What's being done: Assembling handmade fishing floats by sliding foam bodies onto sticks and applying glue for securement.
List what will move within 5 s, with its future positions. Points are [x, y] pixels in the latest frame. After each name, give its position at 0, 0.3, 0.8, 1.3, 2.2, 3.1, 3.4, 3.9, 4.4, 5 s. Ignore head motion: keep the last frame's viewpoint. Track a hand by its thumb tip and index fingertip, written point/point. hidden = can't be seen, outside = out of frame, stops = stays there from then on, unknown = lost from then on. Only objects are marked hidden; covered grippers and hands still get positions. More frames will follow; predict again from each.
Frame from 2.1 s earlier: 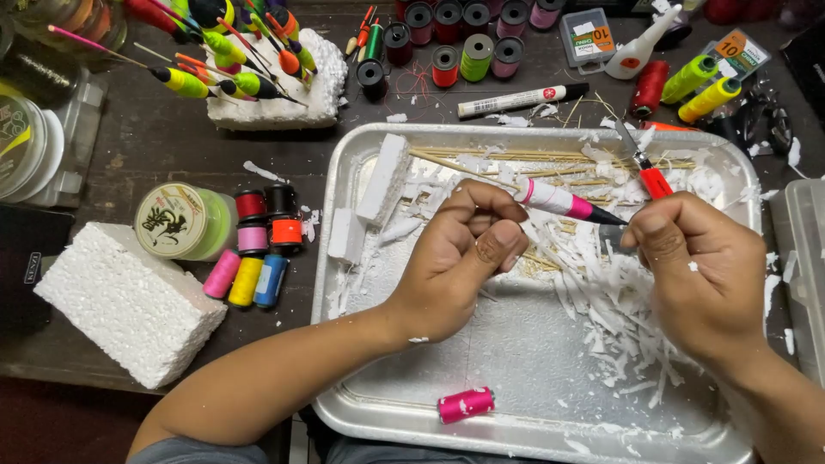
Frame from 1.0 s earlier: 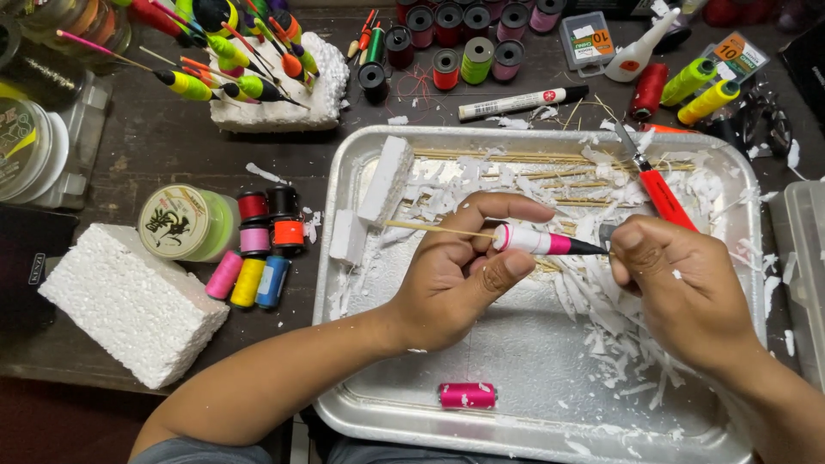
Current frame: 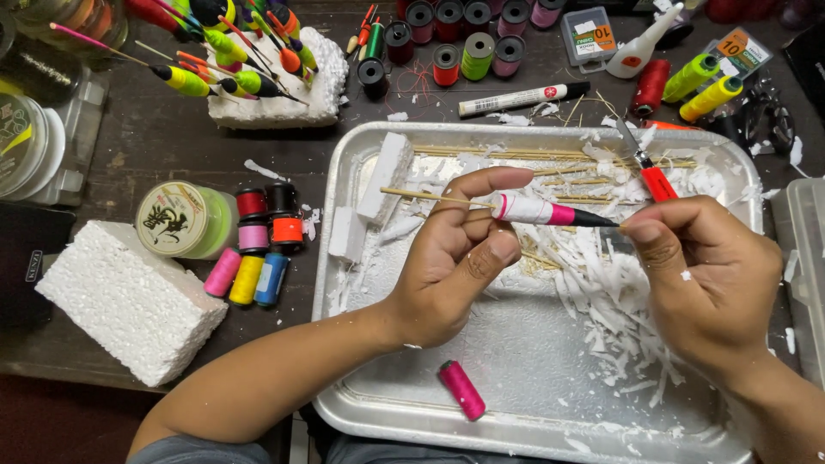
white, pink and black foam float on a stick: [534, 211] [536, 213] [547, 218] [537, 231] [548, 207] [549, 212] [552, 215] [542, 221] [553, 252] [572, 307]
magenta thread spool: [462, 389] [441, 395] [450, 391] [448, 382] [445, 367] [372, 380] [355, 389] stops
left hand: [514, 240]/[530, 179] [515, 245]/[533, 182] [517, 251]/[539, 189] [511, 244]/[511, 290] [509, 233]/[502, 236] [506, 242]/[514, 244] [507, 245]/[512, 247] [504, 239]/[502, 245] [530, 249]/[543, 234] [563, 294]/[566, 296]
right hand: [641, 217]/[634, 226] [647, 216]/[632, 235] [657, 215]/[639, 250] [648, 216]/[628, 262] [634, 217]/[643, 218] [655, 224]/[643, 234] [654, 221]/[640, 238] [636, 225]/[623, 247] [619, 219]/[611, 208] [592, 271]/[580, 265]

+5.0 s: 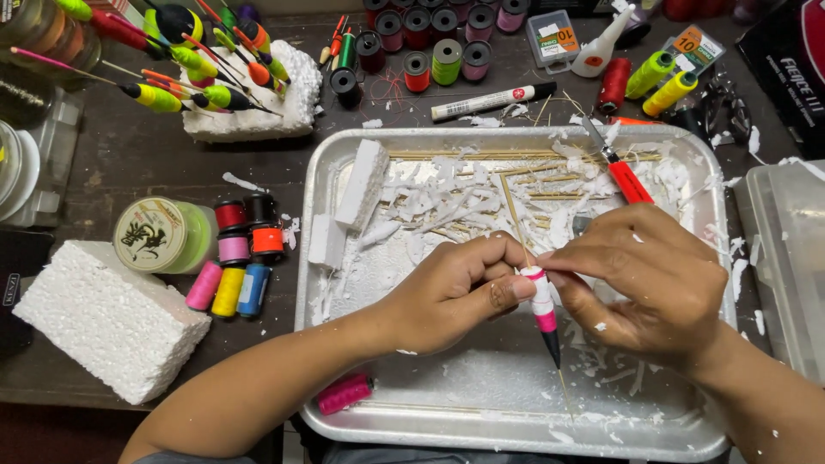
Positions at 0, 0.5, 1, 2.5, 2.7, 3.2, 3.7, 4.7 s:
white, pink and black foam float on a stick: [540, 299] [542, 301] [522, 258] [504, 192] [504, 197] [504, 197] [507, 202] [507, 206]
magenta thread spool: [344, 393] [344, 393] [344, 393] [344, 393] [344, 393] [344, 393] [344, 393] [369, 393]
left hand: [530, 287]/[535, 289] [531, 290]/[536, 292] [500, 249]/[519, 240] [466, 220]/[475, 218] [467, 223]/[474, 214] [469, 223]/[481, 224] stops
right hand: [557, 263]/[546, 258] [554, 273]/[559, 268] [577, 218]/[570, 209] [581, 212]/[592, 210] [581, 212]/[592, 208] [587, 211]/[592, 208] [606, 212]/[597, 221] [609, 216]/[594, 247]

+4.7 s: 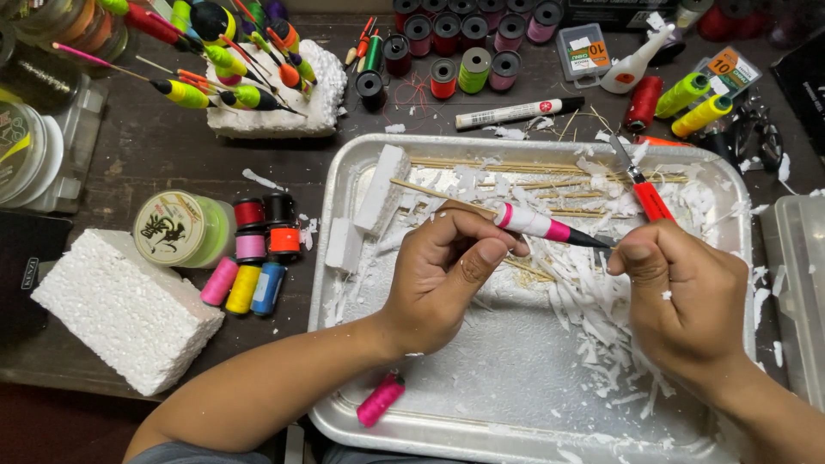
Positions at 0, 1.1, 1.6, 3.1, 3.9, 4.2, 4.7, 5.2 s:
white, pink and black foam float on a stick: [534, 224] [517, 226] [532, 211] [531, 223] [528, 234] [521, 238] [528, 210] [531, 216]
magenta thread spool: [380, 401] [393, 408] [400, 403] [403, 393] [381, 387] [403, 389] [392, 386] [391, 385]
left hand: [497, 248]/[509, 245] [500, 240]/[500, 205] [489, 243]/[498, 242] [491, 250]/[502, 242] [500, 253]/[498, 263] [504, 252]/[515, 224] [486, 242]/[485, 216] [490, 245]/[499, 242]
right hand: [637, 241]/[617, 269] [605, 247]/[616, 246] [627, 233]/[633, 235] [636, 240]/[621, 251] [636, 241]/[617, 276] [621, 248]/[600, 252] [617, 237]/[624, 237] [634, 228]/[624, 236]

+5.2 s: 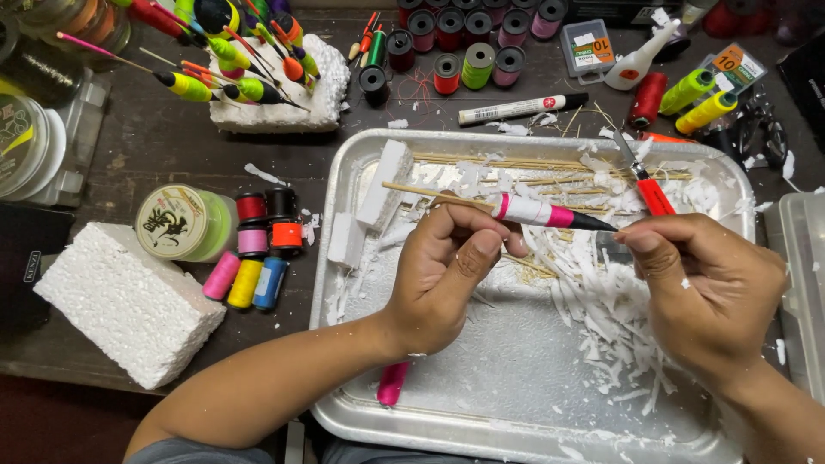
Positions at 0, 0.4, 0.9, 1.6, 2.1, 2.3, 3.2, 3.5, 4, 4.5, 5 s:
white, pink and black foam float on a stick: [534, 211] [534, 215] [534, 214] [527, 219] [519, 221] [513, 217] [532, 204] [531, 205] [530, 211] stops
magenta thread spool: [393, 380] [384, 380] [373, 352] [359, 314] [362, 313] [362, 313] [367, 304] [375, 298] [363, 307] stops
left hand: [493, 241]/[502, 237] [493, 242]/[505, 237] [494, 243]/[505, 238] [512, 252]/[494, 190] [493, 230]/[498, 205] [489, 228]/[492, 197] [487, 228]/[496, 226] [487, 232]/[497, 227] [495, 234]/[508, 240] [501, 245]/[518, 244] [505, 248]/[522, 251]
right hand: [637, 225]/[627, 232] [636, 227]/[623, 245] [642, 229]/[619, 259] [630, 233]/[614, 281] [600, 250]/[604, 245] [599, 247]/[618, 222] [622, 230]/[631, 225] [623, 230]/[627, 229] [633, 230]/[626, 239] [627, 228]/[619, 233] [634, 230]/[620, 244]

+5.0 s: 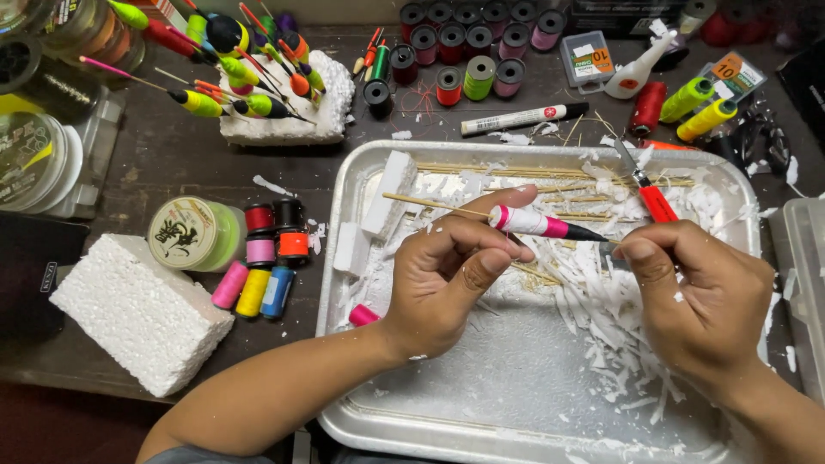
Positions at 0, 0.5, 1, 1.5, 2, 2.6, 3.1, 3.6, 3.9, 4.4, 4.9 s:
magenta thread spool: [365, 317] [365, 317] [364, 355] [362, 409] [347, 388] stops
left hand: [506, 255]/[522, 257] [504, 255]/[522, 257] [495, 249]/[507, 247] [500, 251]/[511, 250] [508, 242]/[516, 241] stops
right hand: [635, 236]/[622, 250] [643, 241]/[626, 272] [619, 245]/[629, 234] [633, 245]/[645, 235] [641, 235]/[645, 235] [642, 229]/[644, 231] [637, 235]/[638, 237] [645, 237]/[636, 251] [648, 236]/[635, 256] [651, 236]/[632, 269] [649, 237]/[630, 268]

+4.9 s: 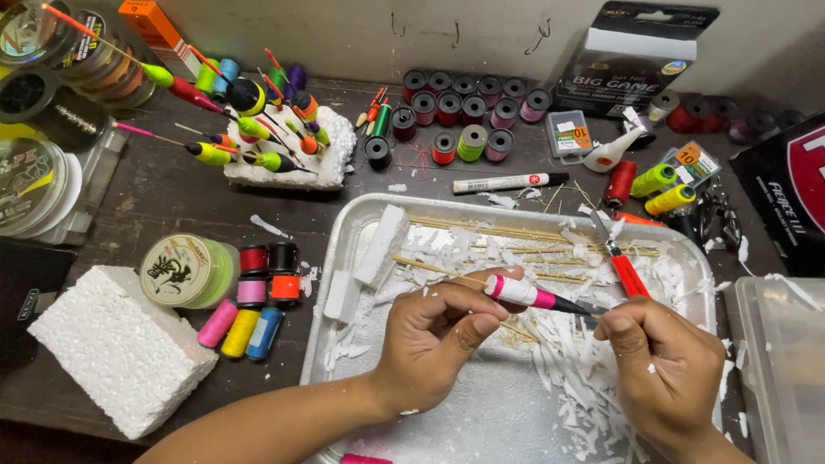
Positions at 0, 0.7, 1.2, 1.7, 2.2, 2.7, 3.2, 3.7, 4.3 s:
magenta thread spool: [366, 460] [366, 460] [366, 460] [366, 460] [366, 460] [397, 452] [395, 446] stops
right hand: [619, 311]/[602, 335] [620, 314]/[600, 347] [605, 310]/[608, 311] [616, 312]/[606, 317] [614, 313]/[602, 325] [616, 314]/[600, 334] [617, 317]/[601, 351] [613, 316]/[596, 354] [593, 312]/[599, 311]

